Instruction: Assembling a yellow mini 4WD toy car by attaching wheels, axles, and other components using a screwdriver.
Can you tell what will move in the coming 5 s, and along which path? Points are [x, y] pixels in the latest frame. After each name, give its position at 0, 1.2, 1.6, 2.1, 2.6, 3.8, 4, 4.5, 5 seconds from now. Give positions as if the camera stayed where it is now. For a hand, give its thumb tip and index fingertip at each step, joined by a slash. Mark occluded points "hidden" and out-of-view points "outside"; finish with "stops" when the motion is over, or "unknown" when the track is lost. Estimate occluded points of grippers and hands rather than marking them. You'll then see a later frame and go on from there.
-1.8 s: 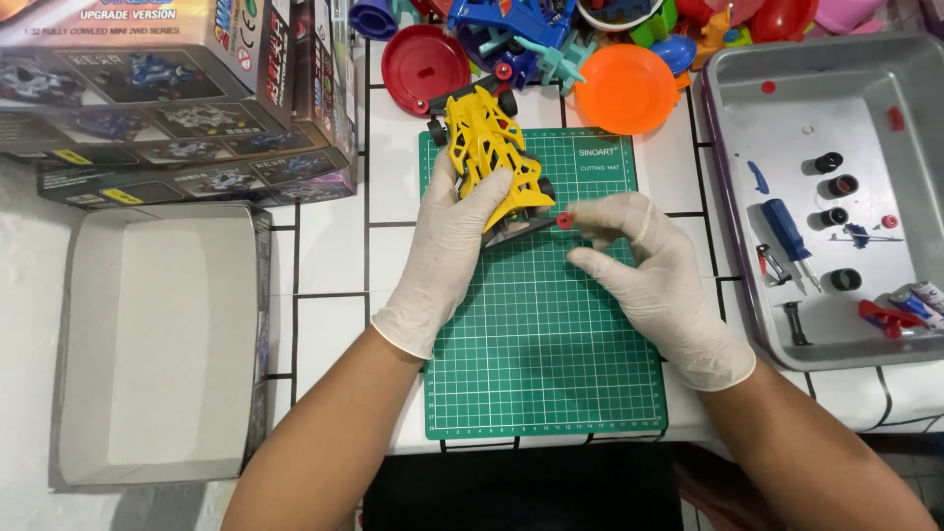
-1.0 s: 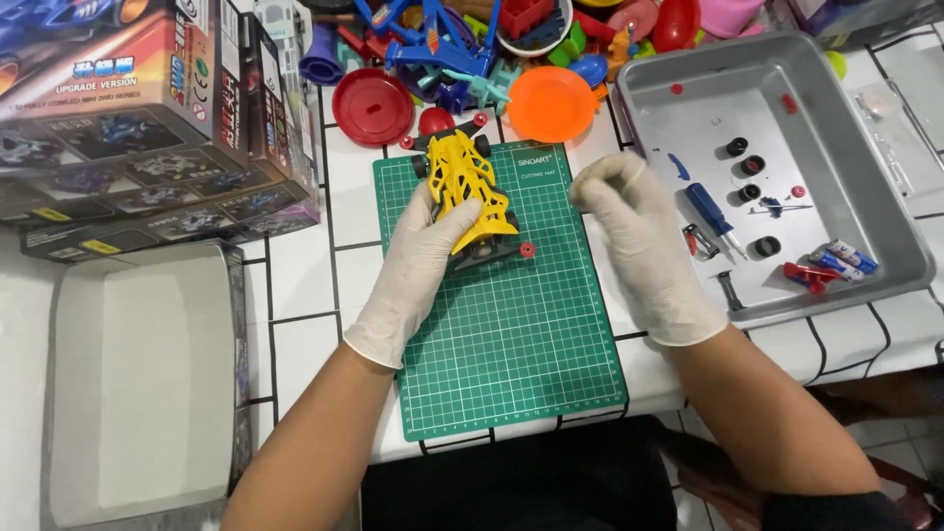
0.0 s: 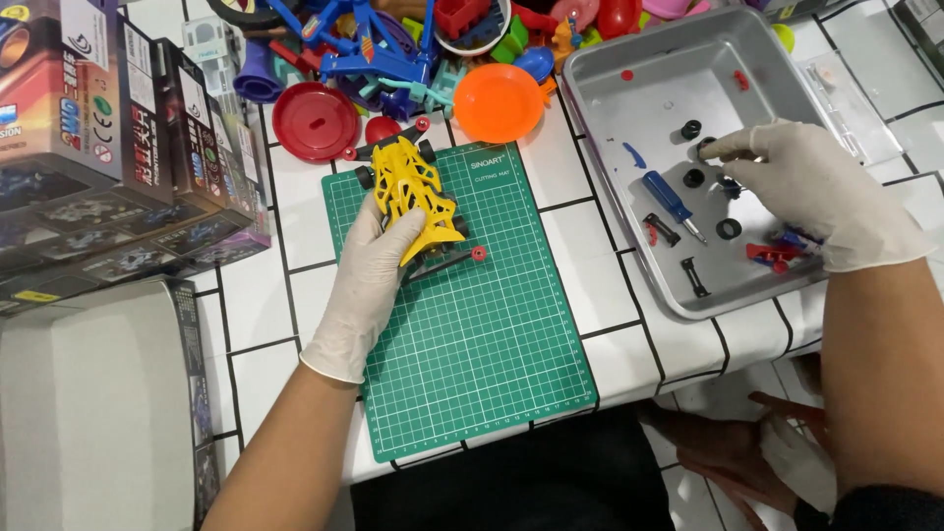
yellow mini 4WD toy car: [413, 199] [414, 201] [415, 200] [408, 196] [379, 177] stops
small red guide roller: [478, 254] [479, 254] [480, 253] [480, 245] [465, 217] [460, 229] stops
tiny metal screw: hidden hidden hidden [673, 193] [456, 187] [465, 220] hidden hidden hidden
left hand: [419, 211]/[412, 177] [421, 213]/[412, 179] [420, 211]/[408, 176] [408, 211]/[410, 175] [388, 201]/[390, 168] [402, 199]/[374, 173] stops
right hand: [736, 159]/[701, 157] [735, 207]/[722, 211] [735, 208]/[728, 211] [680, 188]/[679, 180] [468, 186]/[462, 190] [465, 221]/[466, 218] [467, 222]/[467, 217] stops

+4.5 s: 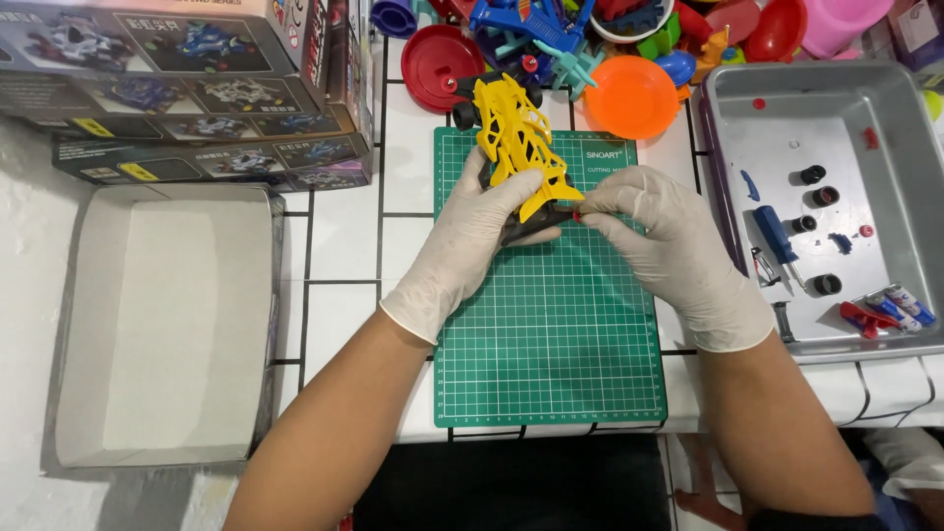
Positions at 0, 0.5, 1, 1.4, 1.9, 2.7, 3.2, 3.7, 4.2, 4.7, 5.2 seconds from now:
tiny metal screw: hidden hidden hidden hidden hidden hidden hidden [579, 214] [587, 215] [594, 217] [602, 218]
left hand: [555, 172]/[504, 133] [559, 176]/[510, 131] [555, 175]/[511, 131] [558, 178]/[518, 130] [550, 176]/[508, 129] [545, 177]/[517, 130] [549, 178]/[514, 130] [548, 176]/[514, 126] [532, 175]/[499, 136] [535, 173]/[495, 132] [541, 182]/[505, 141]
right hand: [578, 216]/[580, 208] [582, 217]/[582, 211] [582, 216]/[583, 211] [585, 216]/[585, 211] [587, 219]/[585, 204] [590, 217]/[583, 211] [587, 216]/[582, 211] [586, 220]/[585, 211] [596, 245]/[587, 239] [584, 247]/[582, 246] [596, 220]/[606, 204]

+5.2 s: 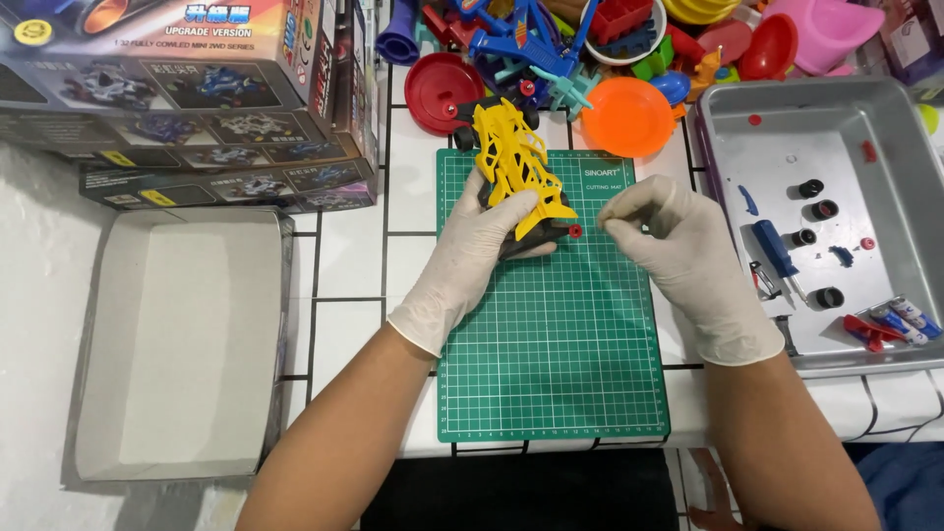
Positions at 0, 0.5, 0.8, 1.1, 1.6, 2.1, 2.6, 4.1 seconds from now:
tiny metal screw: [602, 227] [606, 212] [591, 201] [588, 206] hidden hidden hidden [587, 217]
right hand: [596, 229]/[605, 214] [610, 198]/[612, 193] [595, 202]/[596, 200] [590, 214]/[594, 205] [586, 224]/[583, 220] [589, 226]/[587, 223] [583, 226]/[587, 226] [584, 222]/[590, 212]

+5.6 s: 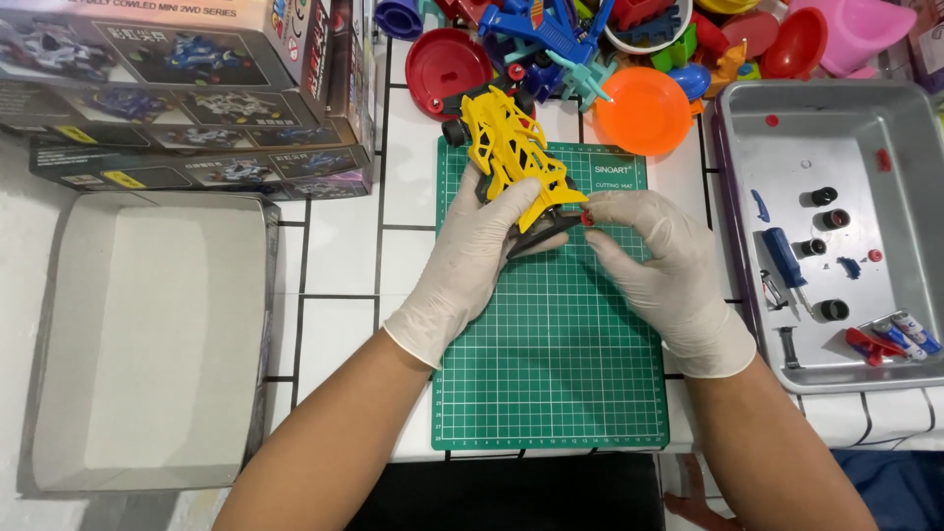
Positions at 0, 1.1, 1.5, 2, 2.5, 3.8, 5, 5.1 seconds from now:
yellow mini 4WD toy car: [513, 159] [519, 181] [519, 178] [520, 175] [520, 176] [514, 173] [516, 180] [517, 181]
left hand: [550, 180]/[515, 140] [541, 183]/[512, 168] [540, 182]/[513, 167] [549, 183]/[507, 163] stops
right hand: [583, 229]/[586, 210] [580, 235]/[584, 222] [574, 242]/[585, 214] [586, 232]/[586, 218] [578, 236]/[581, 229] [580, 234]/[578, 222] stops

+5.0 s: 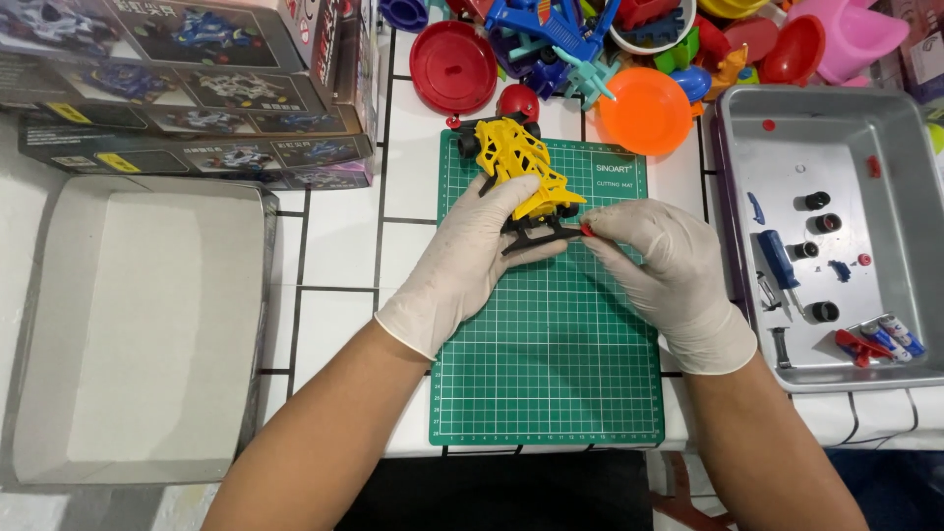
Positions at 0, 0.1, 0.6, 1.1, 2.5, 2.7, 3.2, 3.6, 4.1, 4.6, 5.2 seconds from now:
yellow mini 4WD toy car: [521, 177] [522, 178] [520, 178] [521, 178] [491, 126] [497, 125] [512, 138] [517, 136] [521, 135] [485, 119] [473, 114]
small red guide roller: [586, 229] [586, 230] [586, 231] [588, 229] [590, 208] [587, 208] [581, 211] [579, 214] [578, 214] [566, 182] [560, 173]
left hand: [545, 173]/[505, 165] [547, 174]/[506, 165] [545, 175]/[505, 165] [546, 178]/[520, 165] [523, 161]/[494, 111] [529, 166]/[498, 114] [544, 176]/[514, 122] [548, 179]/[515, 120] [553, 180]/[517, 120] [523, 155]/[486, 100] [506, 148]/[471, 94]
right hand: [585, 232]/[584, 220] [585, 231]/[585, 219] [581, 233]/[584, 225] [583, 234]/[589, 221] [594, 216]/[591, 191] [590, 214]/[586, 198] [579, 218]/[583, 197] [582, 216]/[582, 196] [581, 215]/[579, 192] [588, 209]/[594, 191] [538, 190]/[539, 180]

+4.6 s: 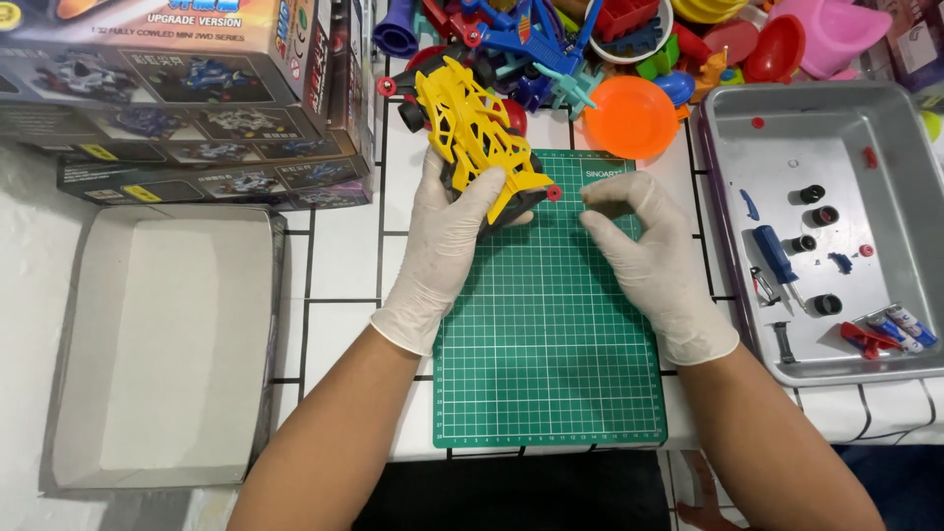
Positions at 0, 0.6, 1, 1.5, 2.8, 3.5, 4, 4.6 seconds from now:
tiny metal screw: hidden hidden hidden [564, 182] [567, 204] [582, 184] [573, 192] hidden
left hand: [509, 169]/[473, 119] [493, 163]/[461, 115] [489, 162]/[454, 116] [498, 163]/[463, 118] [503, 165]/[463, 119] [515, 176]/[475, 126] [520, 186]/[492, 137] [523, 189]/[495, 140]
right hand: [579, 216]/[584, 198] [533, 200]/[534, 191] [561, 180]/[561, 173] [564, 184]/[572, 170] [564, 213]/[573, 199] [577, 184]/[588, 177] [579, 188]/[581, 189] [571, 192]/[574, 184]

